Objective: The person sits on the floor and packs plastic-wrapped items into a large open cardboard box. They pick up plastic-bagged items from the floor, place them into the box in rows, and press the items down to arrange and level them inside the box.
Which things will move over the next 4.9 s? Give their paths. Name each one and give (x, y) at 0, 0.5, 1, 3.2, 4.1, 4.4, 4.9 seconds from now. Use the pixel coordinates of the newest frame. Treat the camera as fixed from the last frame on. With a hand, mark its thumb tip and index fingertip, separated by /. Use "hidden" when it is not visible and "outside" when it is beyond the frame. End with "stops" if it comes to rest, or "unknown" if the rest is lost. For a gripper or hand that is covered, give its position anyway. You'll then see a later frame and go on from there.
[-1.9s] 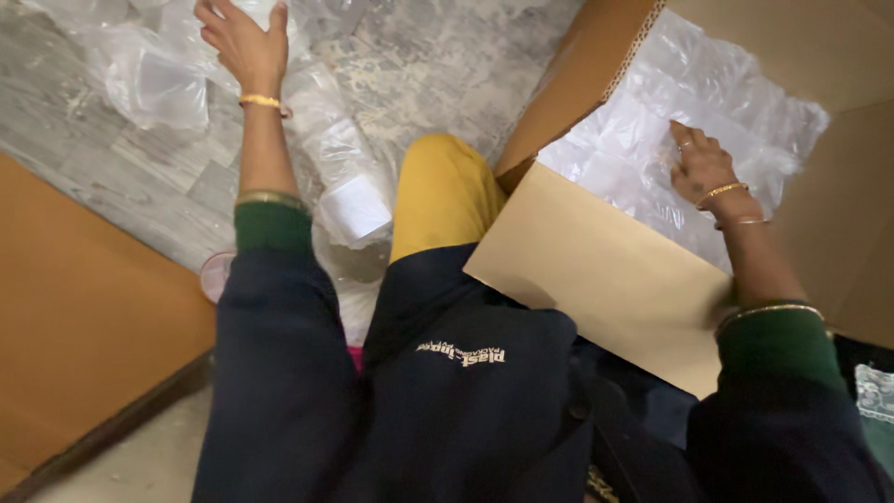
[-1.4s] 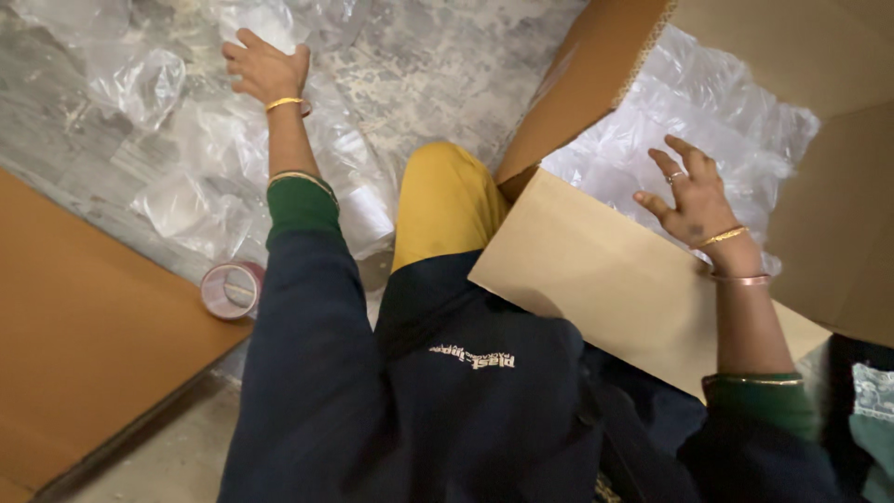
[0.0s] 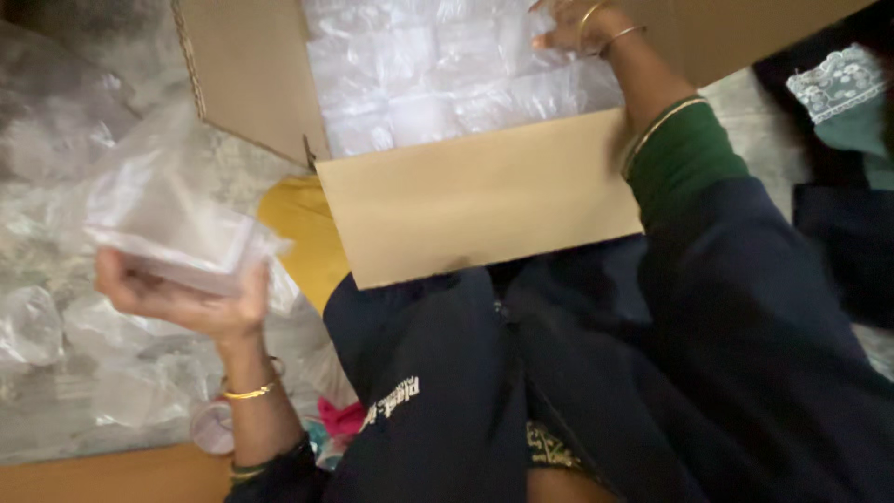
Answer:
clear plastic-bagged container: (175, 217) (416, 59) hidden hidden hidden hidden hidden
clear plastic-bagged container: hidden hidden hidden (277, 259) outside hidden hidden
clear plastic-bagged container: hidden hidden hidden (102, 142) (121, 183) (126, 194) (135, 175)
left hand: (259, 255)/(111, 257) (443, 158)/(428, 130) (206, 258)/(125, 263) (321, 268)/(257, 221) (137, 165)/(63, 182) (179, 181)/(81, 176) (190, 179)/(78, 173)
right hand: (524, 45)/(523, 2) (453, 121)/(463, 26) (548, 34)/(572, 40) (378, 56)/(364, 15) outside outside outside

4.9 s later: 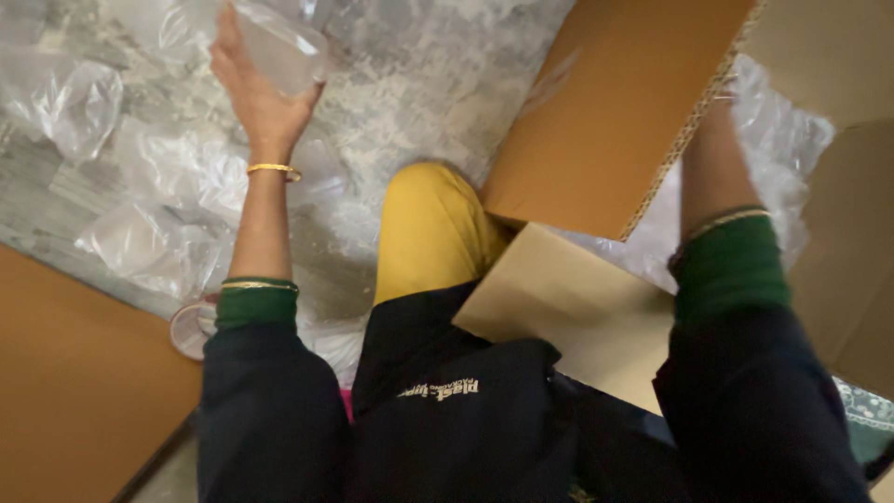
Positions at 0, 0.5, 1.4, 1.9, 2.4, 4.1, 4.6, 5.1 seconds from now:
clear plastic-bagged container: (277, 49) (265, 33) (436, 234) (681, 209) (614, 132) hidden hidden hidden
clear plastic-bagged container: (314, 170) (314, 170) (314, 170) (314, 170) (314, 170) (808, 183) (772, 86) (751, 121)
left hand: (319, 85)/(228, 9) (331, 76)/(194, 5) (467, 274)/(399, 221) (621, 276)/(685, 194) (596, 200)/(669, 127) (500, 134)/(456, 42) unknown
right hand: (647, 35)/outside (595, 47)/(610, 14) (553, 37)/outside (547, 24)/outside (625, 154)/(645, 82) (759, 260)/outside (772, 52)/(806, 43) (705, 121)/(721, 113)

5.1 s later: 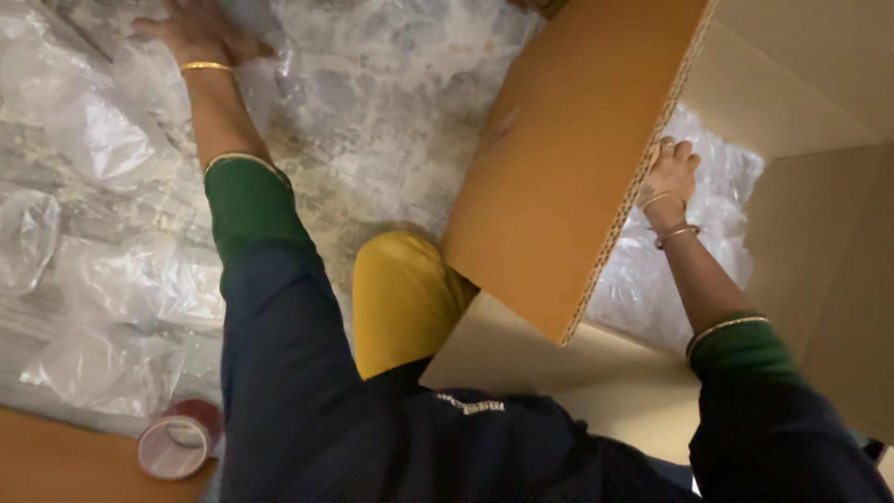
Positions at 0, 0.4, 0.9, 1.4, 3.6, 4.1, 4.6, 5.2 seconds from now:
clear plastic-bagged container: (684, 147) (665, 127) hidden hidden hidden hidden hidden hidden
clear plastic-bagged container: (210, 63) (308, 175) (413, 277) (684, 190) hidden hidden hidden hidden
clear plastic-bagged container: hidden (244, 288) (244, 288) (209, 309) hidden hidden hidden hidden
left hand: (286, 69)/outside (345, 220)/(303, 150) (435, 349)/(375, 343) (262, 278)/(196, 242) (495, 257)/(495, 236) (492, 254)/(492, 237) (517, 269)/(517, 256) (559, 297)/(555, 282)
right hand: (644, 150)/(657, 140) (641, 135)/(650, 130) (477, 414)/(517, 352) (691, 175)/(719, 171) (598, 347)/(611, 312) unknown

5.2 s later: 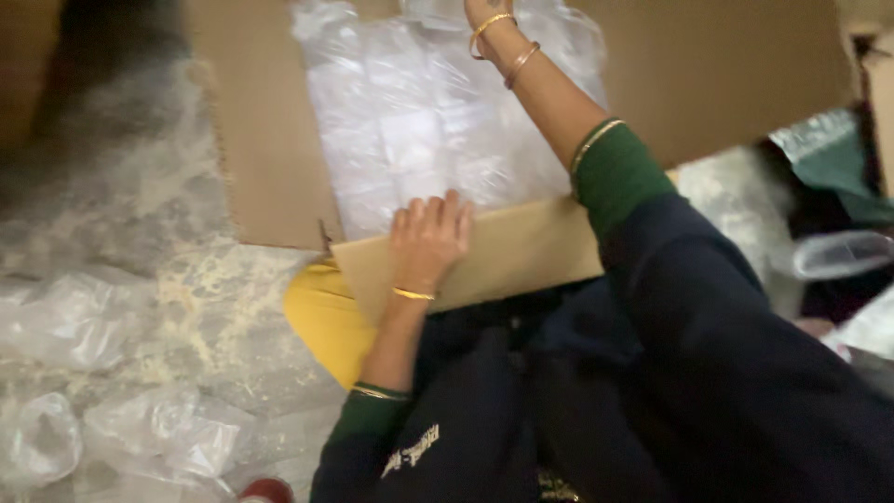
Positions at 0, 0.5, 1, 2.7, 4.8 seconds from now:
clear plastic-bagged container: (447, 11) (398, 22) hidden hidden (393, 18)
clear plastic-bagged container: (175, 430) (175, 430) (175, 430) (499, 84) (452, 1)
clear plastic-bagged container: (81, 319) (81, 319) (81, 319) (81, 319) (136, 313)
left hand: (464, 203)/(451, 194) (487, 201)/(468, 203) (458, 212)/(452, 196) unknown
right hand: outside (374, 25)/outside (401, 120)/(383, 86) (522, 82)/(534, 10) outside

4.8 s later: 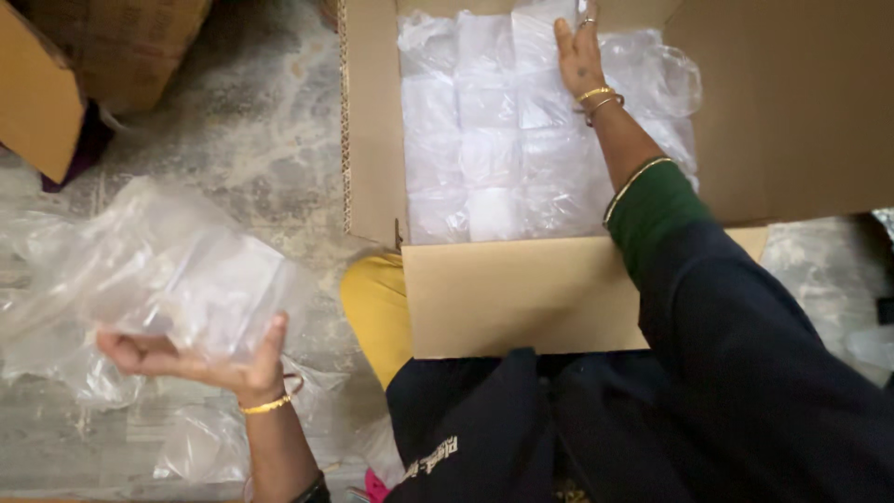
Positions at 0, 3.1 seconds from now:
clear plastic-bagged container: (210, 286) (615, 58)
left hand: (268, 310)/(109, 340) (560, 128)/(574, 57)
right hand: outside (594, 63)/(593, 36)

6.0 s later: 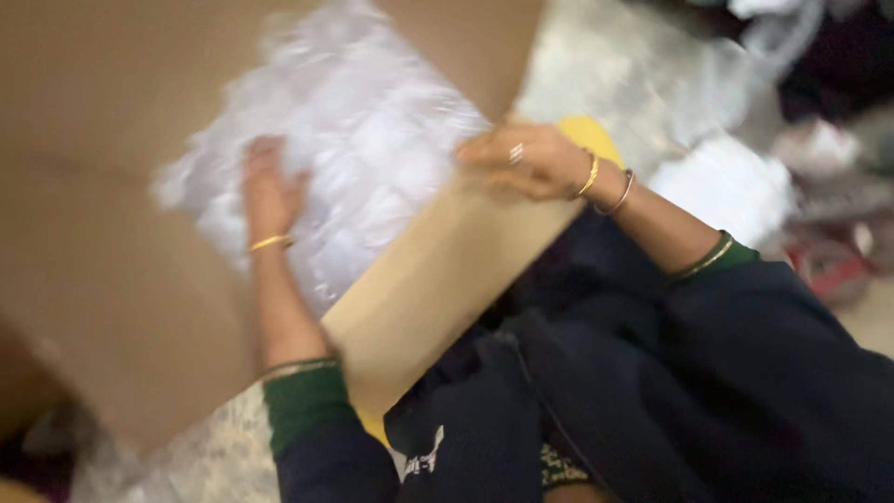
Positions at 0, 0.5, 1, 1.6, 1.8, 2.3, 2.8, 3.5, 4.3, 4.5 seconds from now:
clear plastic-bagged container: (719, 87) (719, 87) (719, 78) (667, 51) (433, 181) (357, 184) (343, 203) (321, 211) hidden hidden
clear plastic-bagged container: outside outside outside outside outside outside outside outside (304, 235) (334, 83)
left hand: (306, 173)/(282, 135) (258, 218)/(231, 195) (259, 221)/(232, 197) (337, 181)/(304, 142) (401, 183)/(353, 124) (306, 223)/(307, 221) (329, 217)/(305, 196) (300, 441)/(248, 502) (334, 332)/(256, 394) unknown
right hand: (494, 167)/(477, 143) (660, 109)/(721, 61) (663, 97)/(715, 54) (640, 117)/(651, 80) (500, 206)/(469, 166) (370, 167)/(356, 121) (376, 208)/(320, 174) (351, 222)/(301, 201) (340, 250)/(280, 203) (375, 88)/(359, 28)

